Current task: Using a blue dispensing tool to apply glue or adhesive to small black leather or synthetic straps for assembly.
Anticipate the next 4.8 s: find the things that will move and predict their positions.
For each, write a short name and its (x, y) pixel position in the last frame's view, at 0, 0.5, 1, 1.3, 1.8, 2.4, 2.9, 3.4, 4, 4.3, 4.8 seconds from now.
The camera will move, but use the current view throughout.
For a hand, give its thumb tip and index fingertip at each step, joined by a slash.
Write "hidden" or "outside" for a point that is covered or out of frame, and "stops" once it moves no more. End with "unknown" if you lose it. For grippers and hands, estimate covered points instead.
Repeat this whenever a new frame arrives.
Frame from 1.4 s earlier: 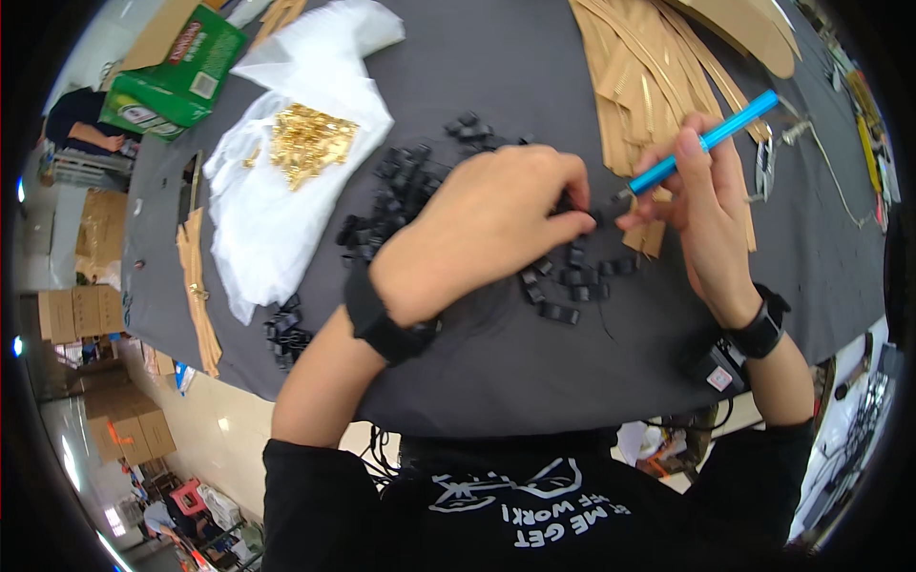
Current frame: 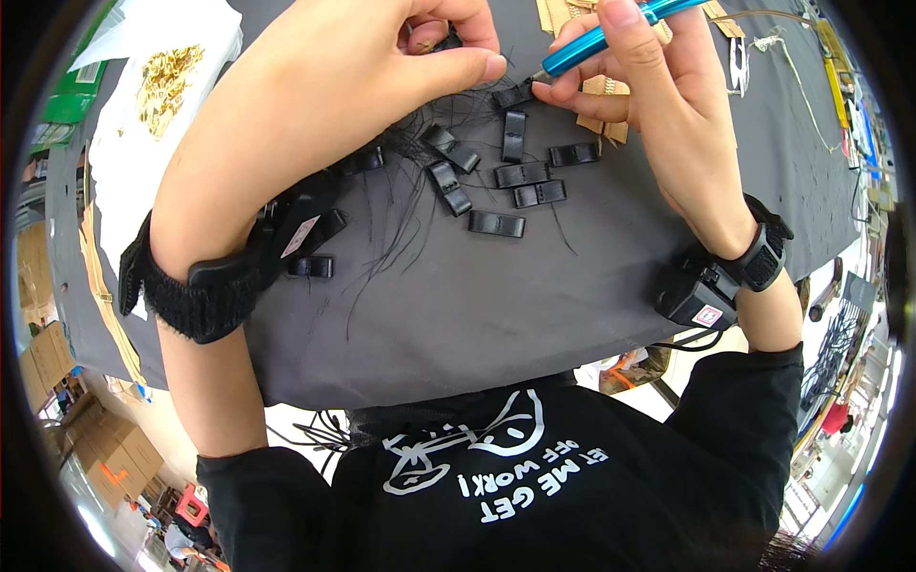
blue pen-shaped dispensing tool: (618, 29) (613, 27) (612, 28) (685, 13) (677, 15) (630, 29) (602, 31) (592, 29) (589, 31) (593, 29) (615, 21)
small black strap loop: (512, 96) (510, 95) (511, 93) (524, 96) (513, 99) (508, 99) (509, 91) (512, 87) (512, 88) (512, 85) (492, 120)
bunch of black strap loops with threads: (447, 39) (441, 36) (456, 58) (463, 69) (457, 88) (476, 56) (441, 78) (446, 49) (448, 36) (447, 25) (424, 37)
left hand: (483, 71)/(445, 62) (495, 64)/(473, 55) (501, 52)/(474, 59) (490, 97)/(479, 71) (473, 105)/(456, 80) (491, 108)/(498, 60) (467, 107)/(449, 79) (473, 82)/(443, 66) (479, 81)/(440, 68) (482, 59)/(442, 49) (440, 53)/(458, 16)
right hand: (612, 4)/(603, 6) outside outside outside outside outside/(614, 0) outside/(588, 4) outside/(583, 3) outside outside outside/(558, 5)

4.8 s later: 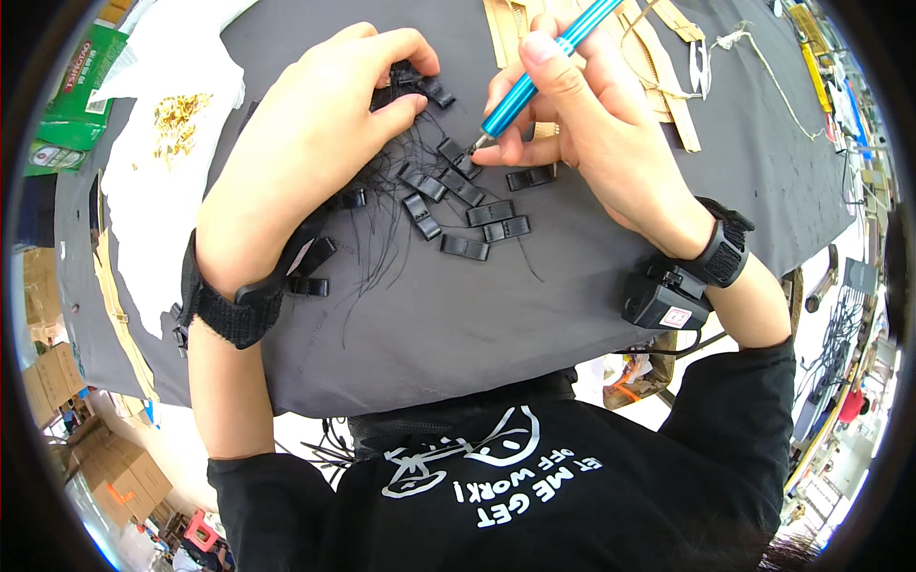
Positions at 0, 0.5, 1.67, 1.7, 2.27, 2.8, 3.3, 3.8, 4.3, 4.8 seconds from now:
blue pen-shaped dispensing tool: (555, 54) (578, 48) (560, 64) (558, 64) (557, 62) (557, 58) (556, 54) (623, 31) (599, 43) (633, 28)
small black strap loop: (459, 157) (478, 182) stops
small black strap loop: (435, 93) (482, 137) (484, 132) (484, 132) (487, 126) (486, 128) (486, 129) (494, 127) (480, 145) (497, 144)
bunch of black strap loops with threads: (396, 86) (436, 121) (430, 113) (432, 114) (429, 112) (429, 112) (428, 109) (426, 115) (425, 122) (462, 122)
left hand: (412, 99)/(425, 64) (451, 144)/(455, 108) (448, 140)/(435, 111) (450, 139)/(435, 111) (451, 130)/(432, 107) (453, 124)/(434, 105) (452, 117)/(433, 101) (457, 123)/(455, 102) (444, 121)/(439, 108) (466, 139)/(465, 121)
right hand: (518, 38)/(508, 45) (557, 27)/(552, 42) (549, 37)/(546, 42) (548, 39)/(544, 43) (547, 24)/(547, 31) unknown

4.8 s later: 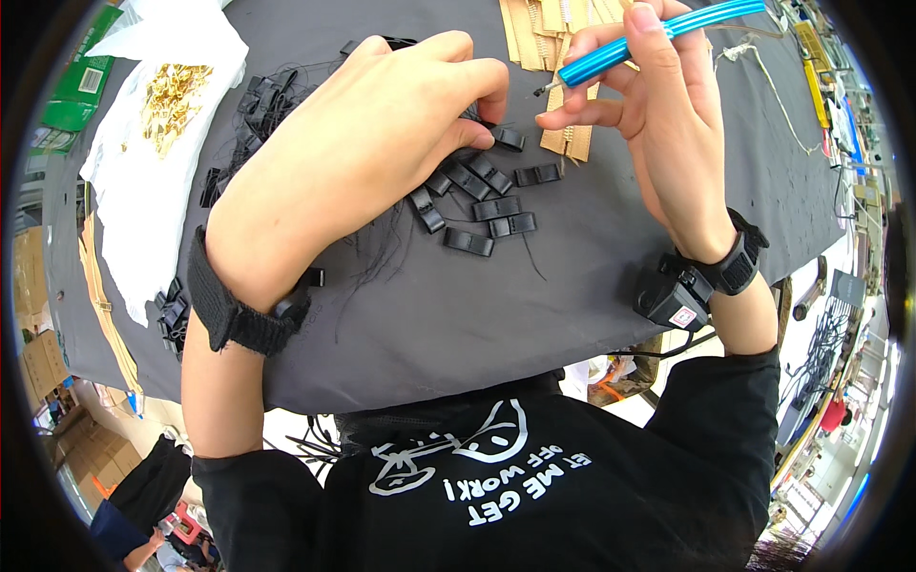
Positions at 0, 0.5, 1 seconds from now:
blue pen-shaped dispensing tool: (653, 34) (620, 37) (592, 53)
bunch of black strap loops with threads: (471, 113) (439, 105) (431, 118)
left hand: (474, 131)/(475, 112) (472, 108)/(447, 98) (459, 133)/(444, 115)
right hand: (649, 9)/(630, 15) (600, 15)/(598, 23) (576, 30)/(573, 37)

